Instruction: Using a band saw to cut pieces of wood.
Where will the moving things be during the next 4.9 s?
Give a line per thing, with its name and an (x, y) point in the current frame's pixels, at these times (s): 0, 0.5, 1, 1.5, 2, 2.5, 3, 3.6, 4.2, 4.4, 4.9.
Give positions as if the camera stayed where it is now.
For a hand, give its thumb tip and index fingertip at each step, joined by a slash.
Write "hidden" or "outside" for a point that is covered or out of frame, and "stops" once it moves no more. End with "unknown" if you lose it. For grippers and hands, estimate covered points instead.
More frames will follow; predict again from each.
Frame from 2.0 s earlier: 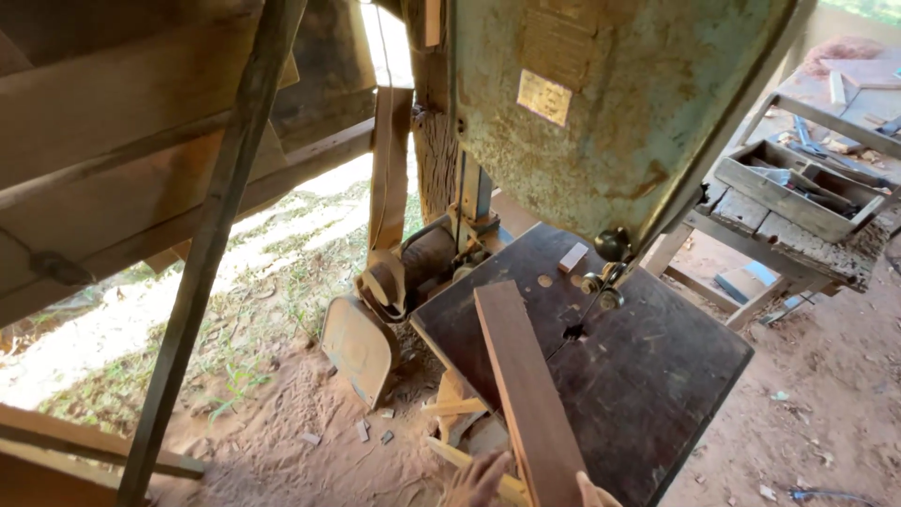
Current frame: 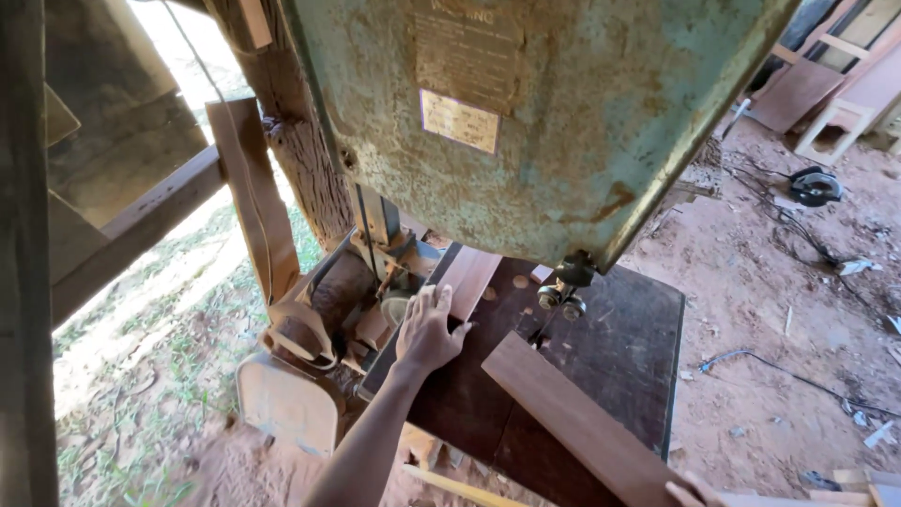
dark brown wooden plank: hidden (616, 416) (638, 410) (642, 403) (639, 397) (637, 394) (634, 394) (633, 388) stops
left hand: (468, 330)/(446, 289) (476, 325)/(450, 287) (619, 400)/(598, 354) (616, 380)/(598, 354) (610, 371)/(596, 350) (609, 369)/(596, 348) (607, 369)/(594, 349) (606, 369)/(592, 348) stops

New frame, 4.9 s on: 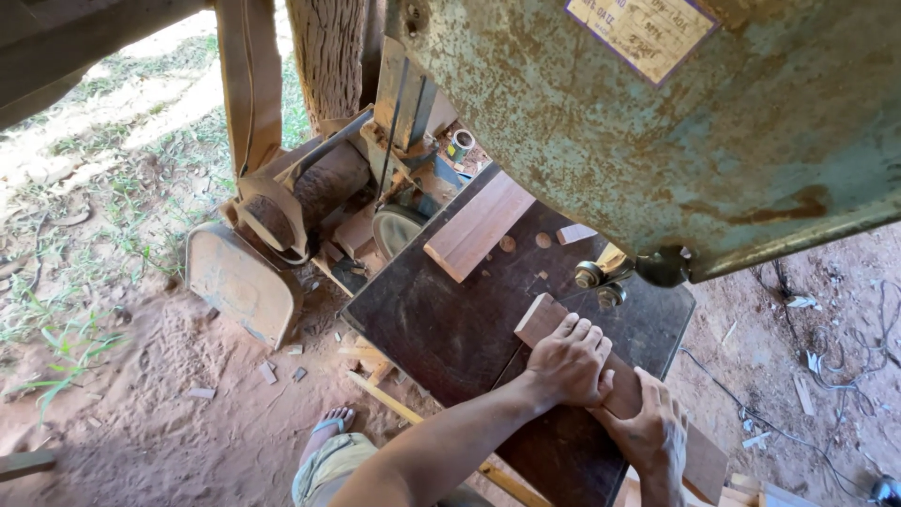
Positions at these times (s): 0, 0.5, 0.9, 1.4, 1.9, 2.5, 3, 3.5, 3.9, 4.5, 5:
dark brown wooden plank: (622, 390) (623, 385) (623, 387) (624, 387) (626, 383) (628, 382) (630, 381) (629, 378) (629, 375) (631, 375) (651, 380)
left hand: (609, 370)/(600, 341) (609, 368)/(601, 339) (610, 367)/(602, 336) (611, 365)/(602, 338) (612, 364)/(604, 337) (614, 362)/(605, 335) (614, 361)/(606, 336) (615, 358)/(607, 329) (615, 356)/(608, 326) (618, 354)/(611, 326) (626, 354)/(618, 333)
right hand: (591, 410)/(641, 373) (593, 408)/(643, 371) (594, 407)/(644, 371) (596, 404)/(644, 369) (598, 403)/(643, 367) (597, 400)/(645, 365) (599, 399)/(646, 364) stops

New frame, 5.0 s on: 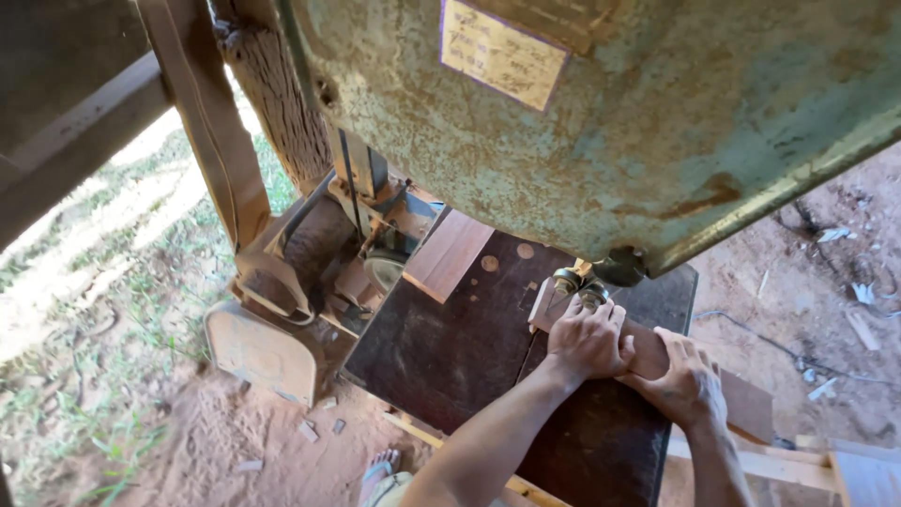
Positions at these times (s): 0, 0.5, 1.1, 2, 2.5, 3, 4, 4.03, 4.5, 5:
dark brown wooden plank: (652, 356) (654, 360) (653, 358) (568, 394) (526, 411) (526, 411) (648, 439) (645, 441) (618, 470) (622, 429)
light reddish wooden plank: (450, 252) (450, 252) (450, 252) (450, 252) (445, 269) (446, 278) (433, 285) stops
left hand: (625, 335)/(613, 316) (625, 335)/(614, 309) (627, 329)/(614, 308) (495, 360)/(486, 354) (434, 327)/(407, 287) (435, 340)/(405, 303) outside/(565, 494) outside (623, 486)/(621, 435) (619, 419)/(595, 374)

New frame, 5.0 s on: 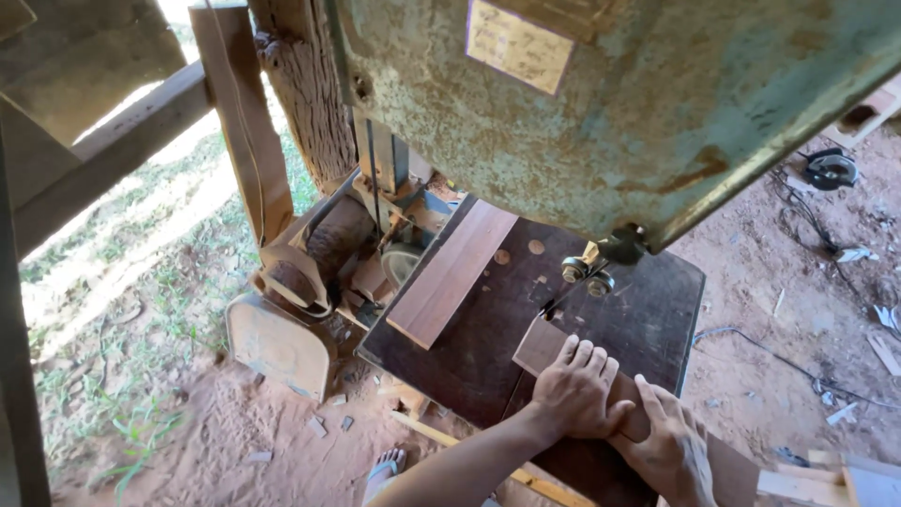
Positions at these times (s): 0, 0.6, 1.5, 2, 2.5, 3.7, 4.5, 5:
dark brown wooden plank: (633, 413) (637, 390) (638, 382) (637, 382) (636, 381) (628, 370) stops
left hand: (631, 403)/(607, 362) (627, 374)/(611, 348) (626, 369)/(612, 341) (627, 367)/(612, 337) (626, 366)/(611, 338) (621, 355)/(605, 329) stops
right hand: (615, 428)/(641, 381) (619, 416)/(648, 368) (620, 411)/(649, 364) (621, 410)/(650, 362) (618, 411)/(649, 360) (618, 400)/(647, 348) stops

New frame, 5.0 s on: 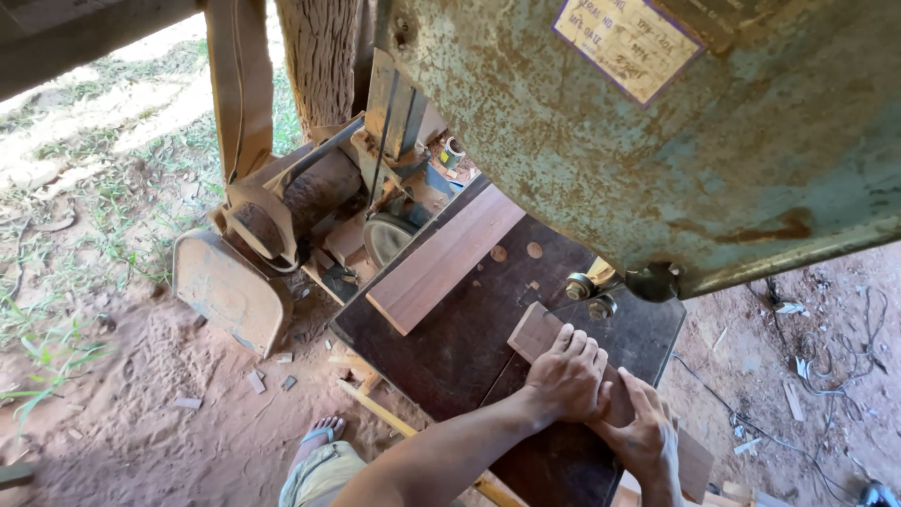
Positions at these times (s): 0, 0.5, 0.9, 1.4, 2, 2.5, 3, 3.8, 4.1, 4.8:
dark brown wooden plank: (612, 399) (612, 395) (611, 395) (614, 393) (614, 395) (617, 389) (616, 390) (619, 386) stops
left hand: (606, 382)/(593, 353) (604, 381)/(594, 354) (605, 380)/(596, 350) (608, 378)/(597, 350) (609, 376)/(598, 346) (610, 374)/(598, 345) (610, 373)/(600, 345) (612, 369)/(602, 339) (612, 366)/(602, 336) (615, 361)/(604, 331)
right hand: (587, 420)/(621, 376) (585, 422)/(622, 380) (584, 420)/(623, 378) (586, 416)/(625, 376) (588, 414)/(625, 371) (588, 413)/(627, 372) (588, 412)/(627, 371) (592, 409)/(628, 366) (592, 405)/(629, 363) (594, 401)/(631, 360)

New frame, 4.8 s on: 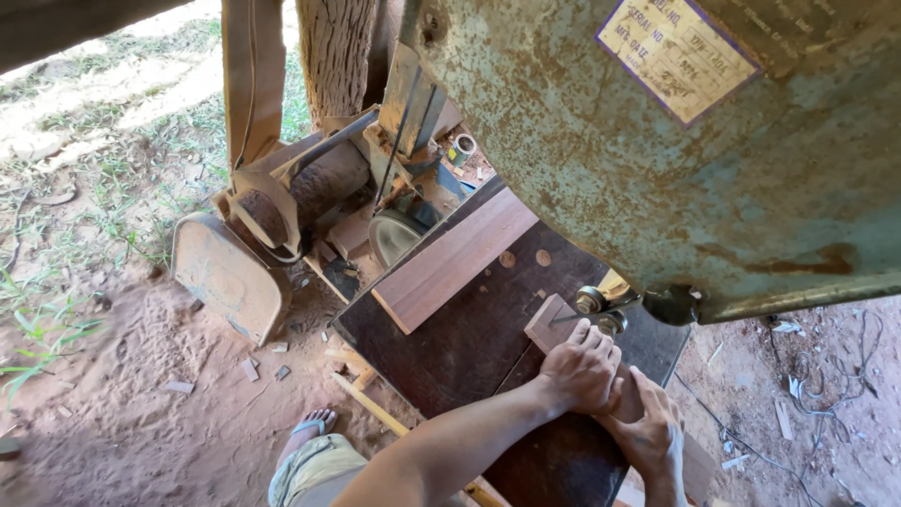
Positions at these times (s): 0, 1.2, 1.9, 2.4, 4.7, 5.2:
dark brown wooden plank: (622, 394) (620, 391) (625, 391) (597, 468) (489, 271) (508, 221)
light reddish wooden plank: (458, 259) (458, 259) (458, 259) (458, 259) hidden (464, 340)
left hand: (620, 376)/(610, 344) (620, 370)/(608, 347) (621, 368)/(611, 346) (588, 448)/(587, 406) unknown
right hand: (594, 413)/(634, 374) (595, 410)/(634, 370) (597, 406)/(637, 368) (573, 469)/(601, 438) (427, 338)/(473, 305) (446, 452)/(534, 388)

